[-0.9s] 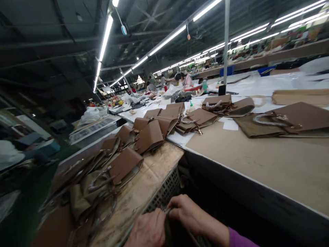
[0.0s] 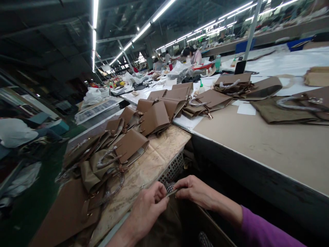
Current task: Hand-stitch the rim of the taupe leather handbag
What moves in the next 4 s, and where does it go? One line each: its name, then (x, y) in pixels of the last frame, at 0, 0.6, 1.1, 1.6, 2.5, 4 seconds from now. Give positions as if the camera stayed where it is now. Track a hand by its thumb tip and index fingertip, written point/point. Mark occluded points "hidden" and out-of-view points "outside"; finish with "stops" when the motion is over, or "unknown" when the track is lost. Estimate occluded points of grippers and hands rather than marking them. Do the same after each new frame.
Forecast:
taupe leather handbag with olive lining: (180, 225) (175, 224) (176, 222) (172, 215) outside outside
left hand: (166, 198)/(166, 198) (164, 211)/(167, 205) (163, 200)/(163, 209) unknown
right hand: (178, 198)/(172, 200) (171, 198)/(169, 199) (172, 197)/(169, 200) (171, 205)/(165, 207) (156, 217)/(157, 221) (198, 239)/outside

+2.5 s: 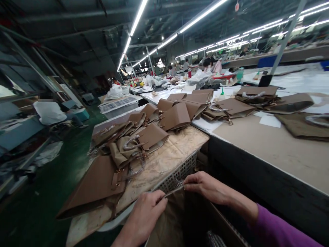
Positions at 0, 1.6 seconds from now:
taupe leather handbag with olive lining: (185, 221) (198, 237)
left hand: (166, 200)/(166, 213) (152, 235)/outside
right hand: (185, 188)/(184, 194) (227, 207)/(233, 220)

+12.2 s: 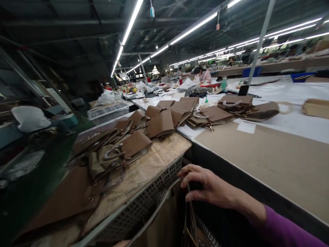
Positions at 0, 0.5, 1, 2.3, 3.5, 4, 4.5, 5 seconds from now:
taupe leather handbag with olive lining: (172, 223) (149, 237) outside (158, 237) (158, 240) (158, 246) outside outside
right hand: (188, 201)/(184, 191) (156, 203)/(161, 201) (153, 203)/(158, 205) (162, 208)/(166, 209) (165, 207)/(167, 203) (160, 215)/(163, 207) (139, 246)/(139, 233) outside

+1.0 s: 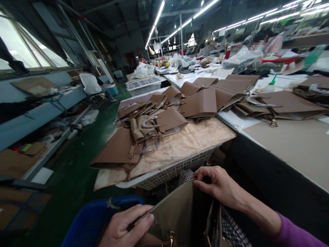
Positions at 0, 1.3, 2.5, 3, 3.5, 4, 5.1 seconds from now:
taupe leather handbag with olive lining: (182, 218) (201, 216) (203, 220) (205, 227) (189, 234) (199, 228) (212, 233)
right hand: (196, 183)/(202, 187) (206, 192)/(212, 195) (209, 191)/(214, 190) (206, 198)/(212, 193) (194, 224)/(189, 208) outside outside/(229, 225)

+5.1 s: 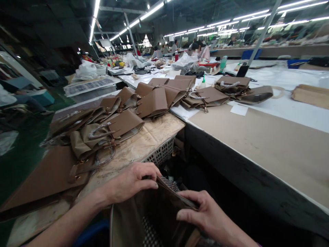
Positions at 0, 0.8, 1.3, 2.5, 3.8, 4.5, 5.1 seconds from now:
taupe leather handbag with olive lining: (152, 220) (159, 210) (155, 206) (149, 204) (149, 212) (145, 206) (150, 202)
left hand: (159, 186)/(155, 190) (159, 180)/(155, 184) (160, 178)/(159, 181) (151, 177)/(151, 182) (138, 200)/(140, 194) (135, 186)/(137, 188) (137, 180)/(132, 188)
right hand: (177, 221)/(169, 203) (185, 200)/(177, 195) (182, 196)/(180, 208) (165, 189)/(163, 196) (164, 177)/(153, 176) (150, 174)/(154, 184) (151, 174)/(148, 181)

